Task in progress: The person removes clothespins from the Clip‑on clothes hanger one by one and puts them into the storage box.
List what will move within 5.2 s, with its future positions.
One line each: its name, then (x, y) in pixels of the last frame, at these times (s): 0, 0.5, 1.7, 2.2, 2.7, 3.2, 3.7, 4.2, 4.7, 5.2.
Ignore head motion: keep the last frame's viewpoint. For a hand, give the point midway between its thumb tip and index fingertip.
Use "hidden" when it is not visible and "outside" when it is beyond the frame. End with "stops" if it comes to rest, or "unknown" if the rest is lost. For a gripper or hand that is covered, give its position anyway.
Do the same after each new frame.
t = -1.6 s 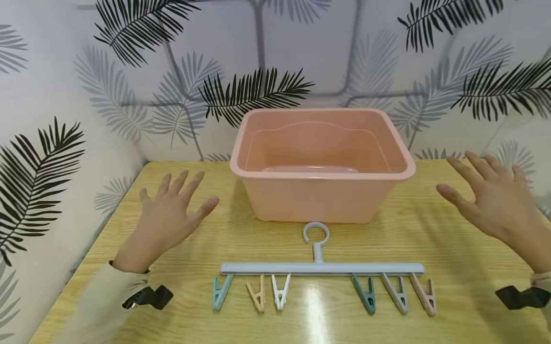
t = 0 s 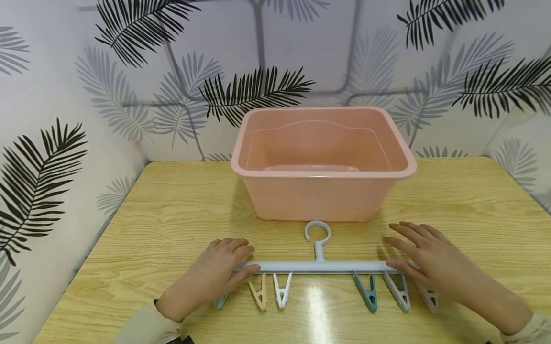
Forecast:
light blue clip hanger: (320, 266) (320, 266) (322, 262) (323, 256) (324, 243) (326, 214) (327, 188) (323, 174) (324, 170) (322, 169)
pale pink clothespin: (430, 299) (430, 299) (432, 302) (419, 282) (412, 262) (418, 240) (426, 213) (435, 195) (437, 191) (456, 193)
gray clothespin: (399, 294) (399, 294) (400, 289) (390, 277) (389, 260) (392, 234) (399, 207) (399, 195) stops
left hand: (260, 253) (259, 260) (255, 260) (251, 255) (246, 239) (242, 207) (246, 189) (246, 173) (244, 169) (243, 170)
right hand: (377, 246) (376, 253) (385, 258) (394, 256) (397, 241) (403, 216) (411, 187) (424, 166) (423, 182) (429, 194)

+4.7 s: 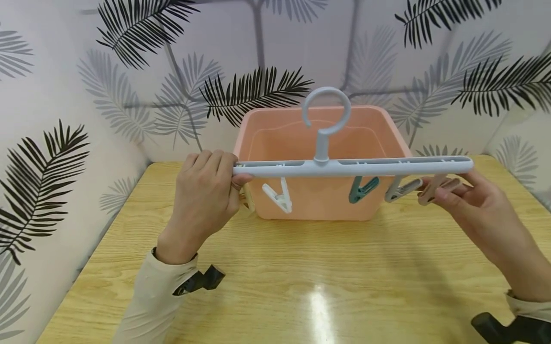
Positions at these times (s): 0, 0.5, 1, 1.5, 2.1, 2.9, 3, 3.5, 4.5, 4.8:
light blue clip hanger: (322, 168) (320, 167) (317, 169) (317, 168) (318, 168) (323, 169) (323, 170) (320, 155) (318, 173) (318, 176)
pale pink clothespin: (436, 189) (454, 191) (466, 188) (469, 186) (470, 187) (473, 192) (474, 194) (478, 194) (506, 167) (504, 158)
gray clothespin: (400, 190) (399, 189) (394, 189) (391, 189) (403, 186) (405, 191) (397, 191) (397, 174) (389, 190) (389, 193)
right hand: (421, 180) (427, 192) (438, 180) (450, 178) (451, 183) (455, 190) (455, 191) (465, 189) (488, 166) (483, 156)

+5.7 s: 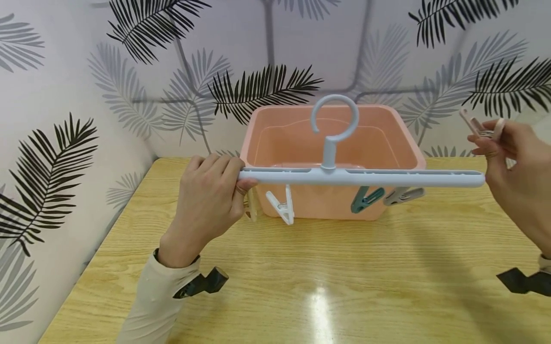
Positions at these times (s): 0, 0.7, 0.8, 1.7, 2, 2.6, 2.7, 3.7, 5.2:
pale pink clothespin: (481, 128) (446, 113) (439, 113) (391, 111) (380, 120) (369, 128) (367, 127) hidden hidden
gray clothespin: (401, 197) (403, 198) (403, 199) (406, 202) (407, 202) stops
right hand: (470, 134) (443, 124) (436, 125) (393, 125) (380, 126) (367, 134) (364, 134) (392, 128) (443, 160)

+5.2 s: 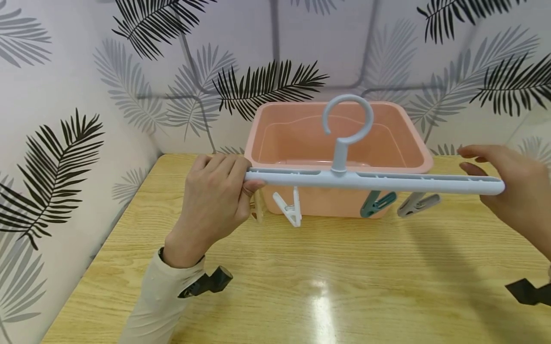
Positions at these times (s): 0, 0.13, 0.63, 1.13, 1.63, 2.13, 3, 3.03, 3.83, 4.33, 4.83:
gray clothespin: (416, 204) (416, 204) (426, 201) (419, 196) (409, 195) (415, 195) (435, 196) (435, 197) (441, 193) stops
left hand: (255, 174) (255, 174) (259, 170) (260, 168) (260, 168) (262, 169) (263, 173) (263, 173) (264, 176) (263, 181) (264, 182)
right hand: (451, 158) (451, 166) (432, 198) (413, 207) (401, 196) (397, 198) (413, 194) (413, 194) (418, 194) (422, 192) (424, 194)

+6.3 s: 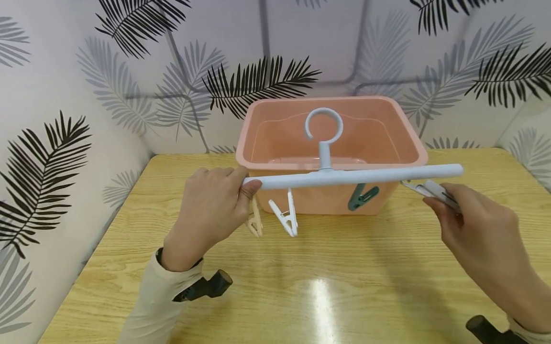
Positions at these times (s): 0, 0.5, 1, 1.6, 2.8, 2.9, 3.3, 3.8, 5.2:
light blue clip hanger: (325, 177) (325, 175) (326, 182) (326, 182) (318, 187) stops
gray clothespin: (433, 192) (439, 195) (462, 182) (467, 165) (453, 143) (450, 140) (440, 133) (427, 124) (386, 115)
left hand: (252, 188) (250, 186) (252, 187) (253, 187) (245, 189) (244, 189) (245, 190) stops
right hand: (423, 198) (433, 199) (453, 185) (456, 167) (450, 142) (451, 139) (435, 136) (427, 130) (391, 119)

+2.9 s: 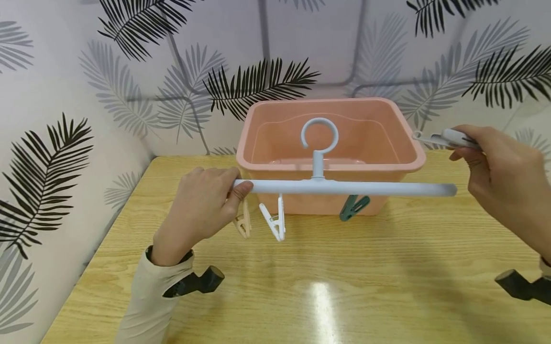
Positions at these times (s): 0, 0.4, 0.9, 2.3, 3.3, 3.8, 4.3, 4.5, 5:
gray clothespin: (448, 140) (437, 132) (424, 124) (384, 116) (358, 141) hidden hidden hidden hidden
right hand: (448, 139) (433, 135) (425, 130) (390, 120) (357, 144) (372, 134) (418, 128) (437, 124) (428, 165)

